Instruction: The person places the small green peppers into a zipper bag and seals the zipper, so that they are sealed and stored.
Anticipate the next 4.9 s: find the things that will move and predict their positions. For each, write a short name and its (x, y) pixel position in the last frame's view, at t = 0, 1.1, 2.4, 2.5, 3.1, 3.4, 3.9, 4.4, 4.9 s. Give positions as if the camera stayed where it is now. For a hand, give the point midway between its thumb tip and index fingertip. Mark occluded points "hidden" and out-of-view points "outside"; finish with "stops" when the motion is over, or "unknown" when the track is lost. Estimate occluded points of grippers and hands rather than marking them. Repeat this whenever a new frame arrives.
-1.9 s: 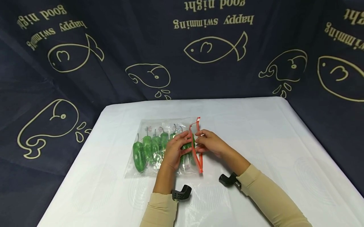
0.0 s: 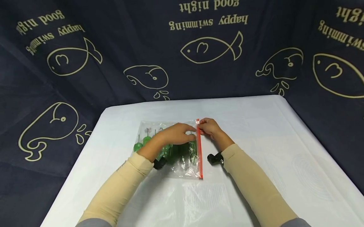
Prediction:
left hand: (196, 134) (196, 121) stops
right hand: (198, 125) (198, 125) (197, 126) (197, 126) (196, 125) (197, 126) (197, 130) stops

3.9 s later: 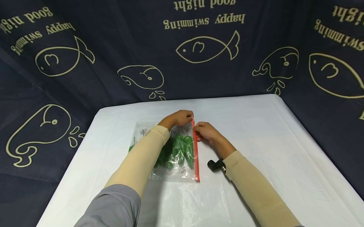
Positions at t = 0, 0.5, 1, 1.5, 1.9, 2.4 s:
right hand: (194, 130) (194, 132) (194, 133) (194, 139) (193, 145) (194, 153)

